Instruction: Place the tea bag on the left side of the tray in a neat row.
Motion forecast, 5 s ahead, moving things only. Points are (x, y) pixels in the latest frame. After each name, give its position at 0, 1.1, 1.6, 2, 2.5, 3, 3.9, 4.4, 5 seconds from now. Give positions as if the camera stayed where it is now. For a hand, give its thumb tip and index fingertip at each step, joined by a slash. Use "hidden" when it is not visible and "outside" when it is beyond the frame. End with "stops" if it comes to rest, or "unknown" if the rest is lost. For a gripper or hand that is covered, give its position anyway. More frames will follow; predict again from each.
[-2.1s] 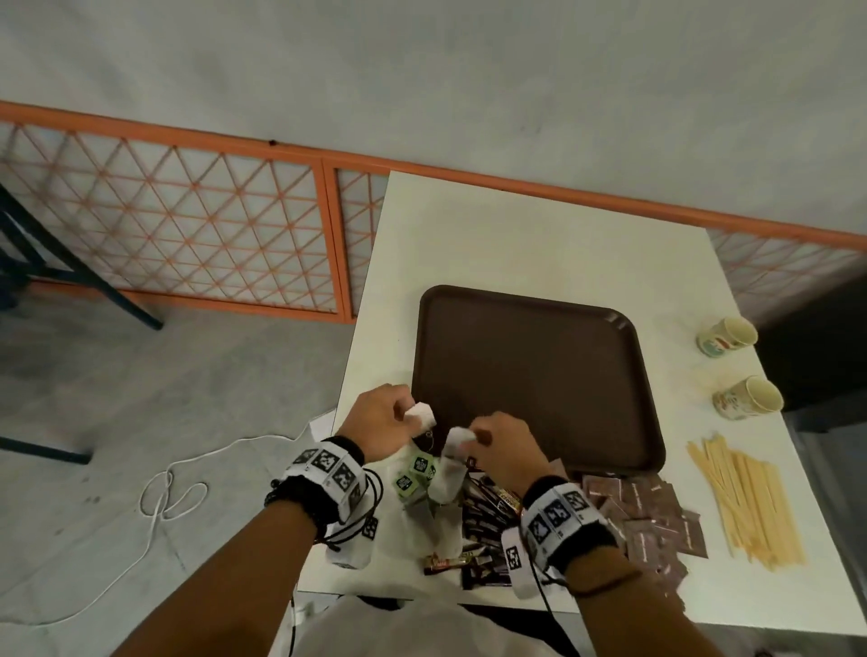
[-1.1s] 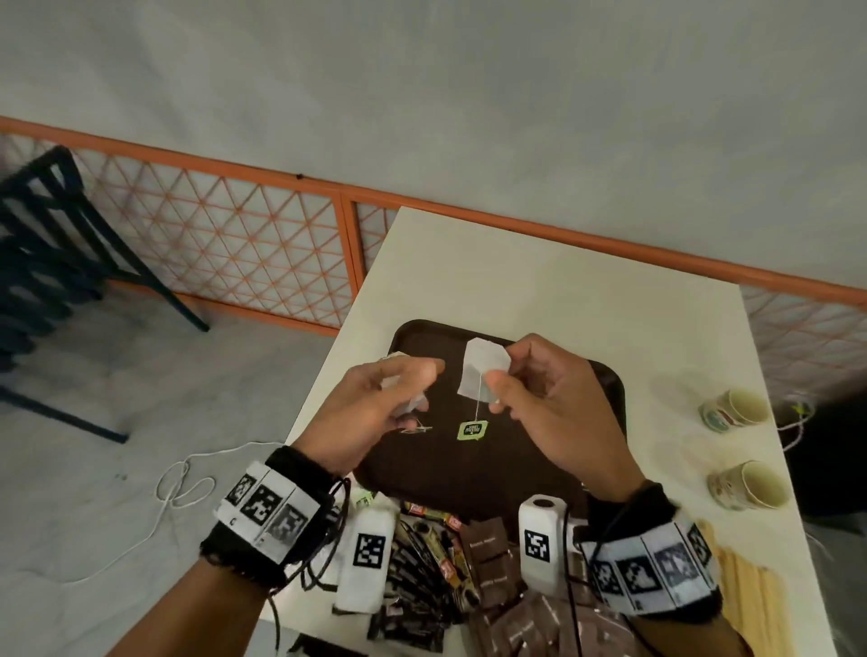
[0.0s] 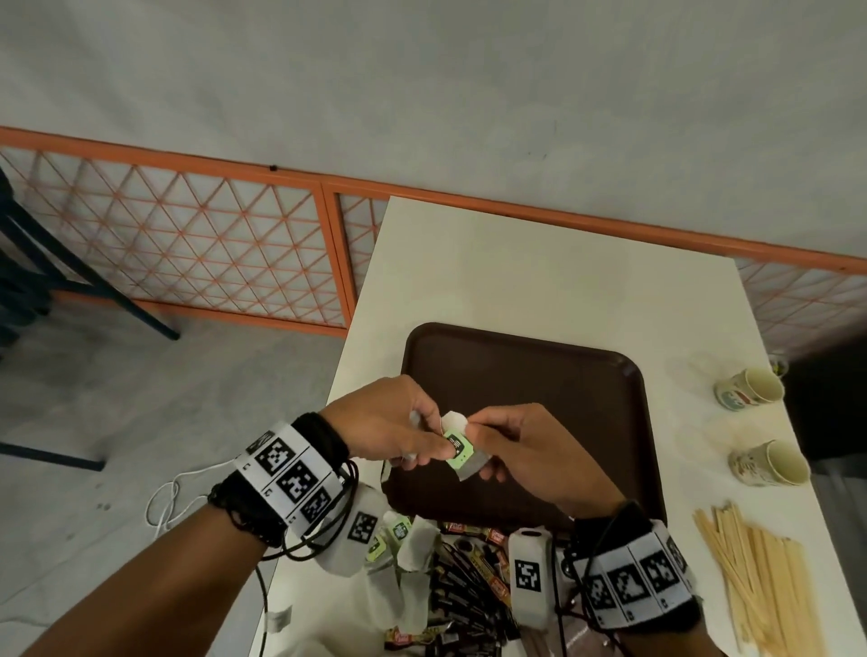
white tea bag with green tag: (462, 447) (425, 349) stops
white tea bag with green tag: (413, 423) (331, 426) (312, 419) (334, 364) (374, 335) (357, 322) (431, 376) (447, 354) (446, 355)
white tea bag with green tag: hidden hidden hidden hidden hidden hidden hidden (411, 528) (405, 553)
left hand: (457, 446)/(441, 452) (332, 407)/(364, 404) (319, 405)/(332, 361) (354, 347)/(365, 364) (399, 325)/(407, 329) (363, 291)/(385, 298) (410, 379)/(415, 369) (343, 445)/(346, 448) (354, 561)/(370, 520)
right hand: (472, 425)/(454, 436) (426, 351)/(435, 351) (433, 344)/(437, 348) (345, 417)/(334, 428) (376, 401)/(411, 379) (415, 413)/(401, 418) (440, 377)/(441, 384) (444, 354)/(456, 355) (418, 541)/(397, 528)

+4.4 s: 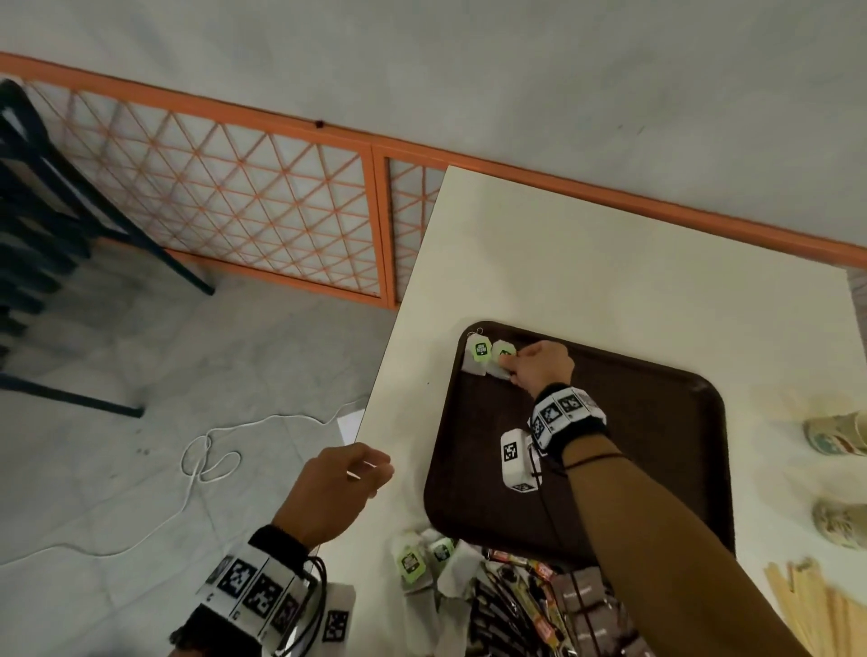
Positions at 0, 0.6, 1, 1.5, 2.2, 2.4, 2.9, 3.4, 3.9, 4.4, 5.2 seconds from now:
white tea bag with green tag: (461, 569) (450, 589) (490, 555) (592, 597) (636, 504) (584, 431) (506, 454) (554, 491) (506, 488) (477, 394) (469, 394)
white tea bag with green tag: hidden hidden hidden hidden (548, 596) (539, 603) (451, 541) (515, 570) (456, 528) (384, 478) (452, 469)
white tea bag with green tag: hidden hidden hidden (427, 543) (559, 440) (490, 452) (438, 469) (492, 503) (458, 461) (344, 449) (324, 352)
left hand: (389, 465)/(391, 466) (392, 583)/(410, 539) (382, 600)/(434, 562) (455, 526)/(429, 532) (657, 472)/(639, 464) (603, 420)/(632, 385) (507, 427)/(494, 444) (555, 472)/(571, 485) (508, 474)/(492, 465) (381, 429)/(382, 422) (355, 333)/(381, 309)
right hand: (498, 358)/(511, 360) (463, 575)/(439, 554) (496, 554)/(498, 550) (589, 586)/(568, 563) (607, 501)/(616, 411) (578, 521)/(552, 526) (629, 527)/(602, 498) (560, 452)/(570, 436) (524, 484)/(509, 477) (479, 396)/(482, 401) (406, 475)/(402, 491)

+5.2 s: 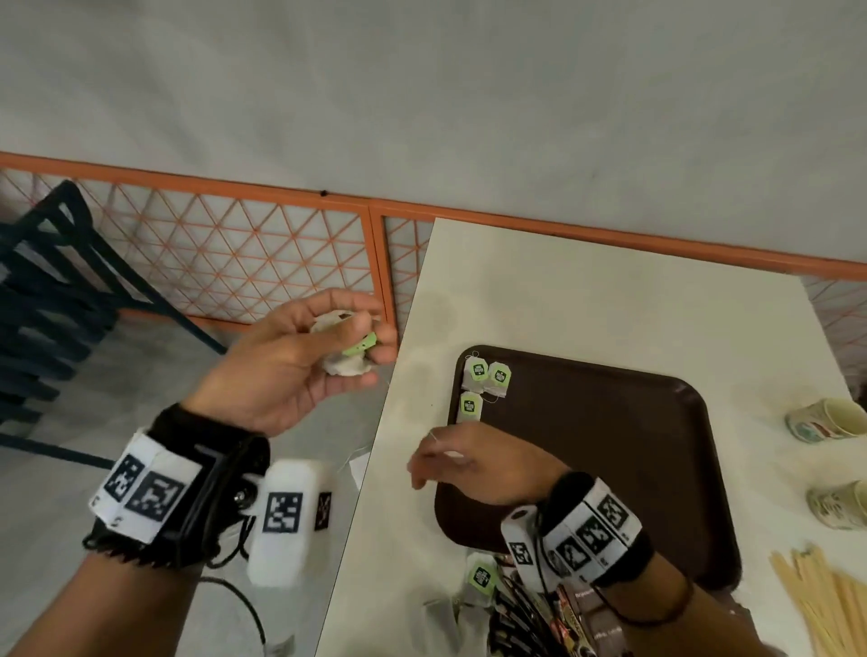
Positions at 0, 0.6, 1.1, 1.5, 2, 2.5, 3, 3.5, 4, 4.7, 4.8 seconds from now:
white tea bag with green tag: (454, 456) (649, 441) (711, 486) (722, 486) (539, 509) (506, 506) (482, 462) (499, 411) (493, 408) stops
white tea bag with green tag: (344, 343) (446, 500) (546, 512) (504, 529) (485, 492) (457, 487) (424, 476) (396, 467) (406, 462) (566, 494) (564, 493)
left hand: (367, 325)/(385, 311) (478, 497)/(487, 455) (601, 533)/(602, 523) (552, 559)/(557, 569) (535, 510)/(530, 506) (510, 493)/(501, 473) (476, 446)/(475, 444) (406, 416)/(421, 436) (402, 468)/(428, 431) (551, 480)/(555, 458) (555, 485)/(562, 476)
right hand: (415, 463)/(413, 480) (604, 433)/(603, 481) (677, 444)/(652, 515) (711, 476)/(682, 473) (549, 496)/(541, 492) (509, 504)/(499, 491) (488, 463)/(484, 462) (501, 413)/(505, 412) (464, 403)/(474, 406) (558, 488)/(562, 506) (562, 482)/(559, 488)

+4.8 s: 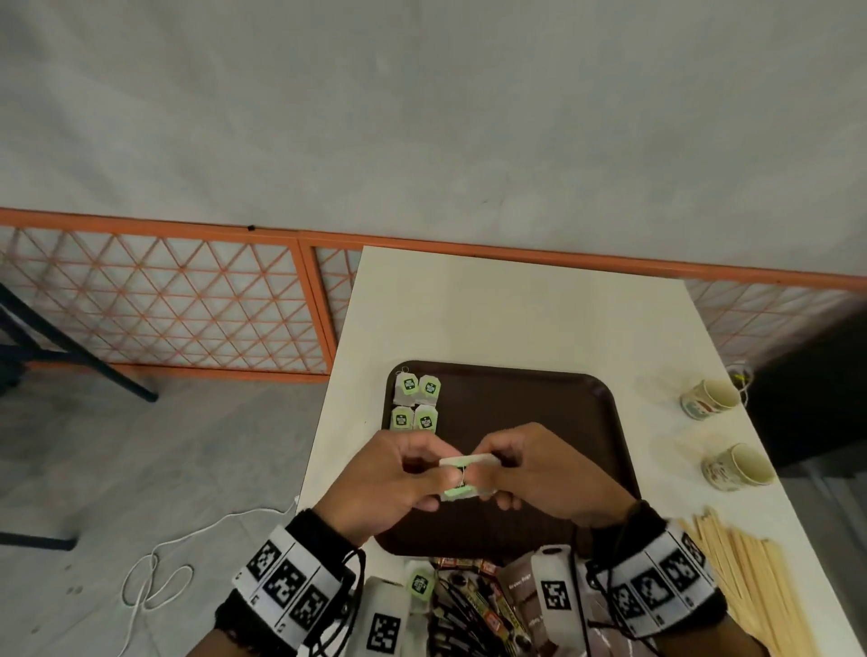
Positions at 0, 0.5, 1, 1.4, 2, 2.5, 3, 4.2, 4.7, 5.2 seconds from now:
white tea bag with green tag: (466, 477) (412, 483) (396, 448) stops
white tea bag with green tag: hidden hidden hidden hidden hidden (468, 524) (444, 499) (401, 507) (421, 456) (420, 454)
plain white tea bag: hidden hidden hidden hidden hidden (394, 548) (414, 529) (368, 542) (319, 523) (367, 500)
left hand: (460, 472)/(466, 463) (420, 495)/(412, 506) (319, 528)/(319, 541) (337, 544)/(330, 557) (379, 639)/(373, 613) (405, 558)/(390, 532) (430, 470)/(443, 508) (400, 499)/(399, 501) (317, 501)/(331, 491) (353, 502)/(373, 472)
right hand: (466, 469)/(466, 476) (422, 485)/(413, 490) (397, 452)/(400, 455) (405, 455)/(415, 462) (421, 625)/(413, 602) (464, 532)/(454, 517) (453, 499)/(433, 476) (405, 517)/(404, 515) (420, 461)/(428, 461) (391, 513)/(366, 475)

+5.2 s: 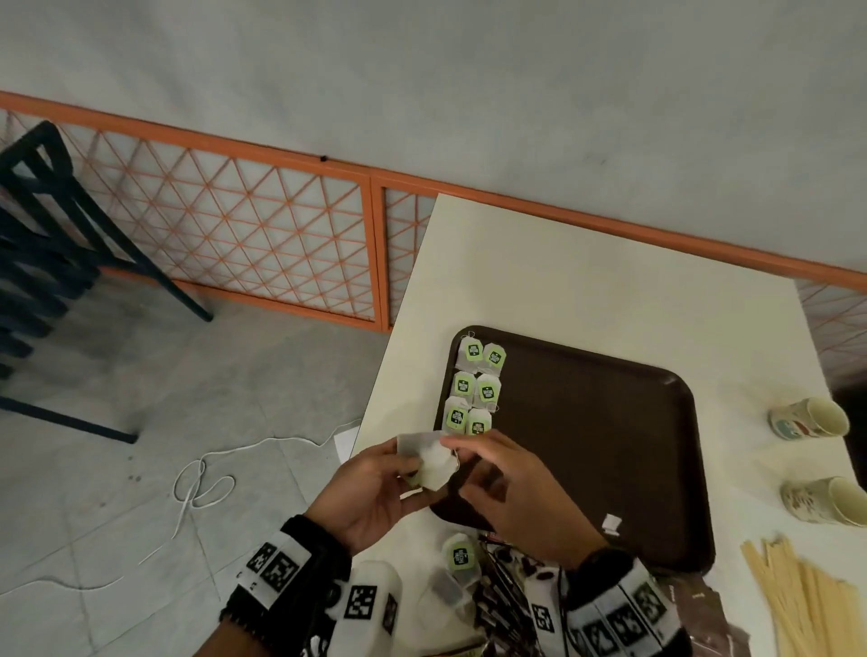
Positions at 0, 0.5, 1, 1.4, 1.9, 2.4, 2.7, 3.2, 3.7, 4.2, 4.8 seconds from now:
plain white tea bag: (436, 469) (516, 504) (601, 496) (612, 490) (685, 461) (592, 435) (561, 538) (484, 537) (456, 457) stops
white tea bag with green tag: (419, 447) (481, 448) (428, 420) (443, 355) (474, 416) (496, 461) (473, 494) (438, 487) (341, 430) (344, 438) (367, 434)
left hand: (423, 468)/(443, 440) (477, 464)/(506, 452) (432, 416)/(439, 411) (447, 358)/(467, 356) (538, 405)/(504, 419) (550, 475)/(556, 488) (518, 532)/(540, 486) (479, 501)/(482, 511) (366, 404)/(390, 435) (360, 379)/(411, 414) (379, 387)/(388, 411)
right hand: (460, 488)/(440, 445) (491, 512)/(484, 491) (578, 504)/(600, 476) (603, 480)/(586, 481) (690, 452)/(657, 431) (607, 448)/(587, 451) (559, 529)/(553, 525) (484, 541)/(465, 459) (458, 455)/(457, 464) (393, 465)/(379, 415) (501, 510)/(490, 549)

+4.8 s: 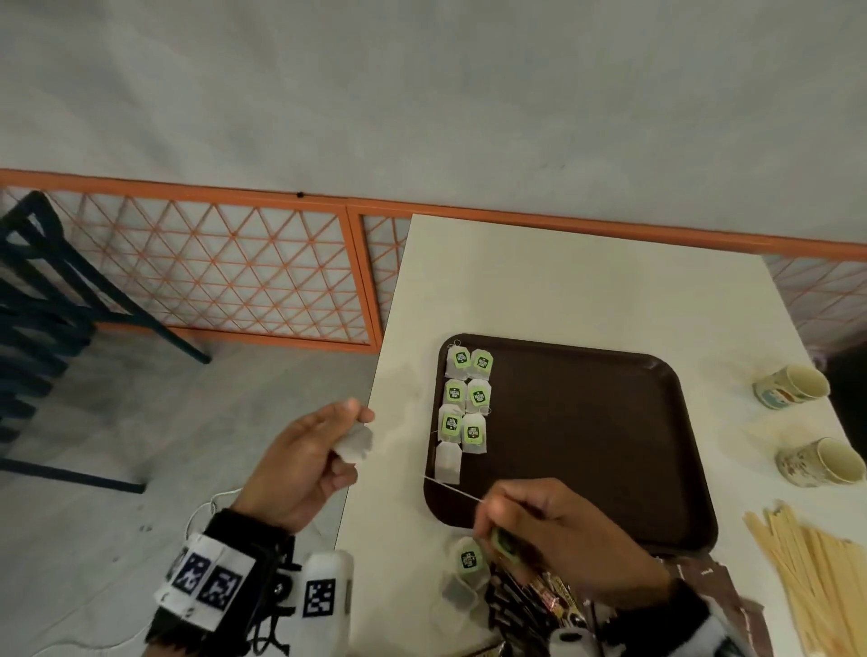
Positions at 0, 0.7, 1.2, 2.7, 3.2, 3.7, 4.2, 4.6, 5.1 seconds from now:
white tea bag with green tag: (354, 442) (451, 458) (466, 490) (477, 470) stops
white tea bag with green tag: (469, 561) (469, 561) (469, 561) hidden (489, 548) (575, 529) (566, 510) (533, 513) (492, 497)
white tea bag: (457, 593) (457, 593) (457, 593) (457, 593) (438, 592) (441, 532) (460, 517) (475, 506) (457, 550)
left hand: (361, 397)/(373, 420) (438, 448)/(444, 448) (457, 493)/(456, 498) (481, 623)/(444, 566) (448, 611)/(424, 604) (457, 541)/(473, 480) (610, 550)/(592, 508) (525, 507)/(526, 535) (477, 491)/(497, 512)
right hand: (485, 497)/(480, 536) (465, 445)/(467, 437) (465, 493)/(467, 500) (467, 550)/(475, 536) (492, 536)/(502, 542) (599, 478)/(581, 486) (605, 460)/(590, 456) (596, 457)/(577, 443) (502, 490)/(505, 483)

